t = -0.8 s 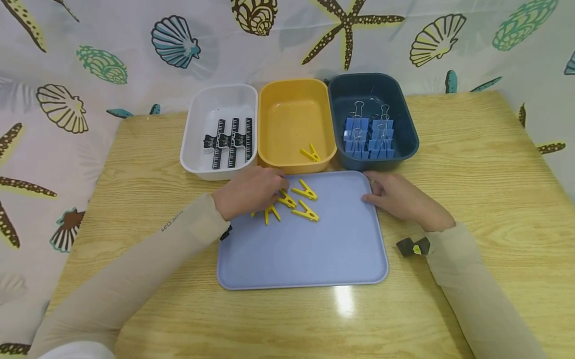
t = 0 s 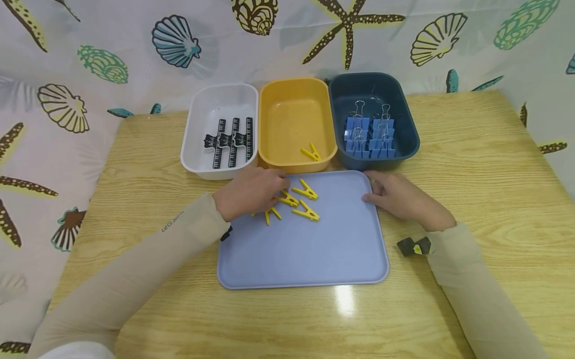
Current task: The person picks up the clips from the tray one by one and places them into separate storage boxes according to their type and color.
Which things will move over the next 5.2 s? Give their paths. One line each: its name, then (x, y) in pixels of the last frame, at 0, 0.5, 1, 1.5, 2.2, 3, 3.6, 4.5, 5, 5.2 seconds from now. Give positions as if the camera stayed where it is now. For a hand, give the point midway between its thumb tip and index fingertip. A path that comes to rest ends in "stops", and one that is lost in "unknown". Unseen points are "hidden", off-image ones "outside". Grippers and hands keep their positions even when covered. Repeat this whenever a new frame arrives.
yellow clothespin: (288, 199) (288, 199) (289, 199) (290, 196) (291, 188) (292, 177) (293, 166) (293, 155) (294, 151) (294, 150)
left hand: (283, 197) (282, 197) (281, 196) (279, 194) (281, 187) (282, 178) (284, 168) (284, 156) stops

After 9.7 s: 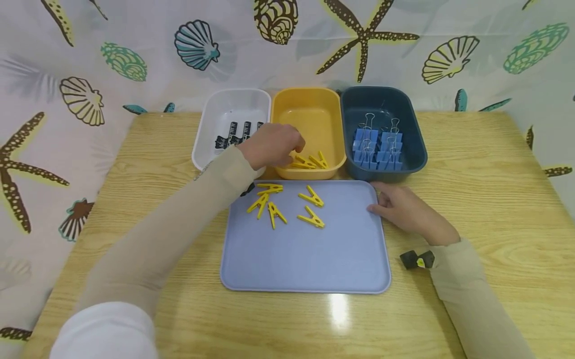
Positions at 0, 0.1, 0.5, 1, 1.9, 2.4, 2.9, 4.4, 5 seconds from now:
left hand: (296, 159) (297, 160) (294, 160) (289, 163) (280, 168) (276, 172) (276, 178) (270, 191) (269, 187)

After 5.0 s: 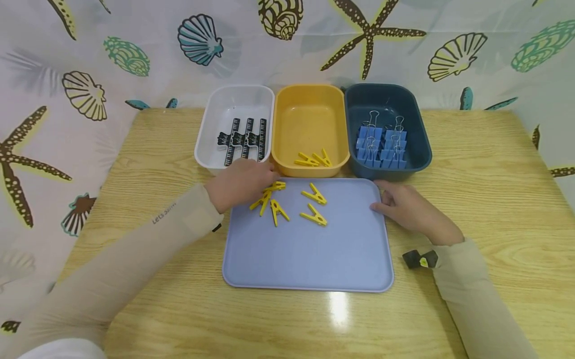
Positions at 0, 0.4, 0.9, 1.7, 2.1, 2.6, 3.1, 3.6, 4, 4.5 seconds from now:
yellow clothespin: (275, 185) (274, 186) (272, 191) (272, 191) (271, 192) (267, 195) (269, 199) (270, 199) (271, 199) (275, 201)
yellow clothespin: (261, 202) (261, 202) (263, 208) (269, 209) (269, 209) (269, 209) (270, 210) (271, 210) stops
left hand: (271, 185) (269, 185) (267, 191) (271, 192) (268, 191) (260, 197) (263, 199) (264, 200) stops

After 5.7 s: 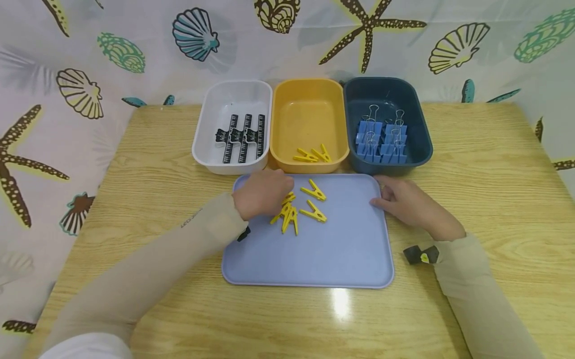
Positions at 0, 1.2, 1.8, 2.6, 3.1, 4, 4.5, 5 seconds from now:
yellow clothespin: (287, 199) (293, 198) (295, 194) (294, 183) (297, 175) (300, 159) (301, 154) (300, 149)
left hand: (281, 200) (287, 199) (286, 195) (284, 183) (284, 173) (287, 157) (288, 151) (292, 145)

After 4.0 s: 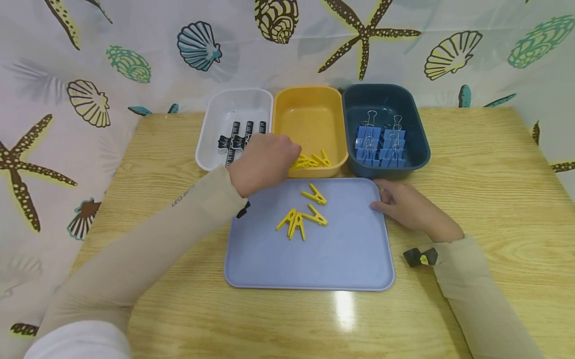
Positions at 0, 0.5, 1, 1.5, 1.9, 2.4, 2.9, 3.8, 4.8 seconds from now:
yellow clothespin: (300, 164) (300, 158) (300, 154) (299, 151) (299, 151) stops
left hand: (287, 162) (288, 155) (292, 149) (292, 146) stops

